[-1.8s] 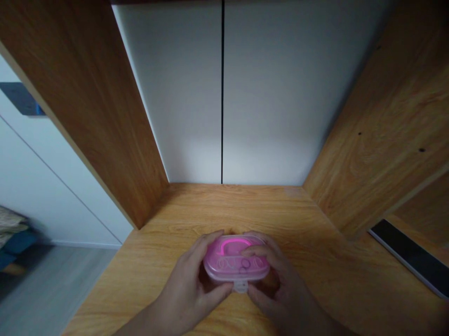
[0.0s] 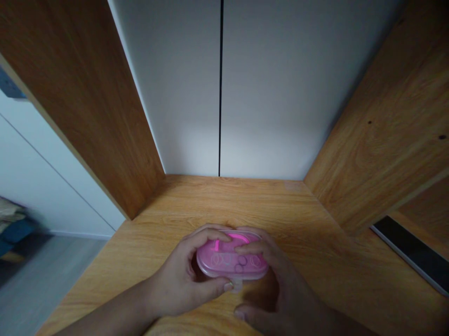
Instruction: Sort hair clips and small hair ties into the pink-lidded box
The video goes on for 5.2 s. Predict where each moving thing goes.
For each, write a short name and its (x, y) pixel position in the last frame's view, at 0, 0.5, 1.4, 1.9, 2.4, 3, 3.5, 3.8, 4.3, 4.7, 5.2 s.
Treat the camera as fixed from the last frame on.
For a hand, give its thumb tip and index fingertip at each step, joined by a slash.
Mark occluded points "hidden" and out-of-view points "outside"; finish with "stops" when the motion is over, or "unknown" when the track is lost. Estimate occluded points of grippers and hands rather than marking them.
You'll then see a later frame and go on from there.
clear plastic box with pink-handled lid: (232, 259) (233, 261) (235, 261) (235, 262) (234, 256) (233, 255) (240, 264) (242, 263) (249, 239) (271, 237) (293, 211)
pink oval tray: (232, 257) (233, 259) (235, 259) (235, 260) (234, 255) (233, 254) (240, 263) (242, 262) (249, 236) (272, 234) (295, 206)
bunch of small hair ties: (236, 263) (236, 264) (237, 264) (238, 265) (237, 259) (236, 259) (242, 252) (245, 248) (251, 241) (272, 238) hidden
left hand: (233, 290)/(234, 243) (232, 298)/(228, 227) (229, 289)/(224, 224) (229, 292)/(225, 224) (225, 283)/(223, 223) (235, 298)/(233, 238) (239, 326)/(246, 255) (239, 310)/(245, 247) (221, 252)/(223, 225) (219, 265)/(236, 228) (222, 266)/(239, 229)
right hand: (239, 300)/(234, 255) (243, 290)/(239, 243) (242, 287)/(239, 252) (242, 288)/(241, 257) (246, 276)/(242, 246) (251, 274)/(242, 249) (256, 281)/(243, 261) (259, 280)/(245, 258) (259, 268)/(255, 247) (246, 291)/(223, 262) (265, 232)/(272, 203)

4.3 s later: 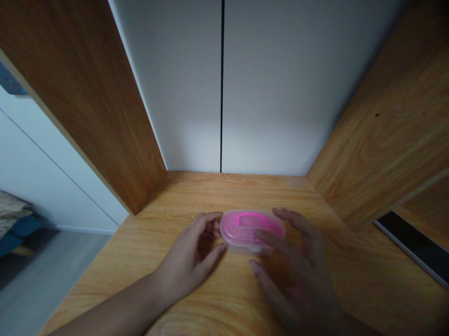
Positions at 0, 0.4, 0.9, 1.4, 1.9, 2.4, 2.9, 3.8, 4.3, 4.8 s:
clear plastic box with pink-handled lid: (252, 233) (273, 231) (293, 207) (333, 205) stops
pink oval tray: (252, 230) (274, 229) (295, 202) (335, 200) stops
bunch of small hair ties: (254, 235) (275, 233) hidden hidden hidden hidden hidden hidden hidden hidden
left hand: (224, 247)/(225, 220) (222, 259)/(239, 223) (225, 259)/(241, 224) (226, 258)/(240, 225) (227, 267)/(235, 229) unknown
right hand: (261, 261)/(258, 241) (249, 283)/(226, 255) (267, 227)/(275, 199) (292, 211)/(308, 193) (245, 269)/(239, 230) stops

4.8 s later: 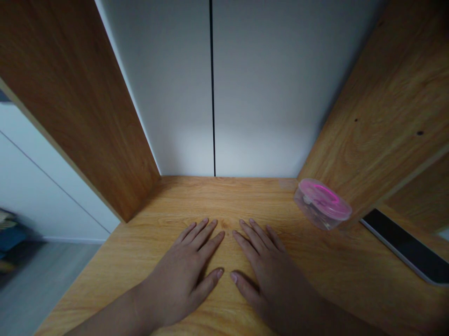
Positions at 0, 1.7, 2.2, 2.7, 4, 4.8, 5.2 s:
clear plastic box with pink-handled lid: (322, 204) (322, 204) (322, 204) (322, 204) (236, 243) (227, 251) (231, 257)
pink oval tray: (324, 200) (324, 200) (324, 200) (324, 200) (236, 240) (227, 249) (231, 256)

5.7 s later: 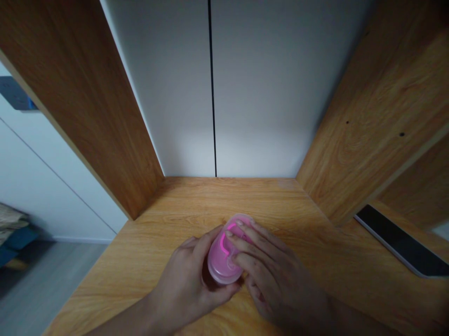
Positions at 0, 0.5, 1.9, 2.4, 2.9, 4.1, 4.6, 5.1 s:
clear plastic box with pink-handled lid: (230, 250) (232, 243) (234, 239) (233, 239) (234, 242) (231, 236) (231, 225) (230, 232)
pink oval tray: (230, 249) (232, 240) (234, 235) (233, 234) (233, 236) (233, 232) (227, 246) (181, 230)
bunch of small hair ties: hidden hidden (236, 240) (235, 239) (235, 242) (234, 239) (230, 255) (180, 233)
bunch of black and silver hair clips: hidden (227, 263) hidden hidden hidden hidden hidden (227, 236)
left hand: (236, 284)/(229, 228) (229, 272)/(218, 222) (218, 252)/(201, 207) (217, 252)/(204, 208) (220, 255)/(214, 216) (223, 253)/(216, 215) (216, 268)/(212, 222) (162, 218)/(179, 206)
right hand: (250, 267)/(233, 261) (256, 260)/(249, 262) (246, 249)/(254, 219) (241, 251)/(240, 215) (241, 253)/(240, 218) (249, 250)/(251, 220) (248, 277)/(248, 233) (246, 244)/(239, 241)

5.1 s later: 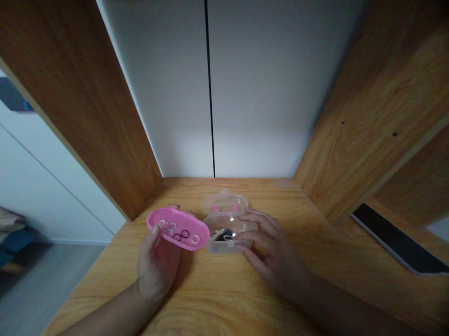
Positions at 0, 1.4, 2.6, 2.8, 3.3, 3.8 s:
clear plastic box with pink-handled lid: (227, 231) (234, 223) stops
pink oval tray: (178, 230) (169, 226) (189, 219) (185, 219) (171, 210) (172, 220)
bunch of small hair ties: (177, 232) (174, 239) hidden hidden (184, 241) (184, 241)
bunch of black and silver hair clips: (224, 235) (233, 224) stops
left hand: (159, 218)/(177, 206) (160, 210)/(171, 204) (193, 218)/(182, 200) (190, 218)/(179, 201) (174, 212)/(159, 198) (180, 216)/(153, 191)
right hand: (243, 244)/(237, 240) (248, 233)/(243, 231) stops

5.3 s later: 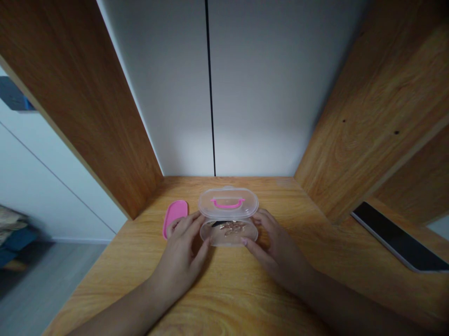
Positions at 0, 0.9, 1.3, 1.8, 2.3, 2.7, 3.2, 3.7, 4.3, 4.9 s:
clear plastic box with pink-handled lid: (229, 228) (230, 234) (231, 237) (230, 237) (231, 236) (232, 233) (235, 233) (237, 218) (237, 217) (234, 218)
pink oval tray: (175, 218) (175, 218) (175, 218) (175, 218) (175, 218) (175, 218) (175, 218) (175, 218) (160, 219) (160, 219)
bunch of black and silver hair clips: (227, 226) (228, 247) (230, 255) (232, 259) (231, 265) (228, 283) stops
left hand: (209, 237)/(211, 214) (215, 246)/(218, 218) (216, 249)/(220, 220) (213, 248)/(218, 217) (209, 251)/(218, 216) (208, 251)/(213, 212) (219, 251)/(217, 217) (205, 237)/(196, 206) (201, 232)/(190, 207) (210, 245)/(215, 213)
right hand: (245, 237)/(243, 219) (259, 231)/(241, 218) (263, 242)/(240, 224) (266, 252)/(242, 230) (268, 253)/(242, 231) (265, 251)/(241, 229) (263, 234)/(248, 212) (242, 233)/(248, 206) (244, 229)/(250, 207) (249, 225)/(251, 203)

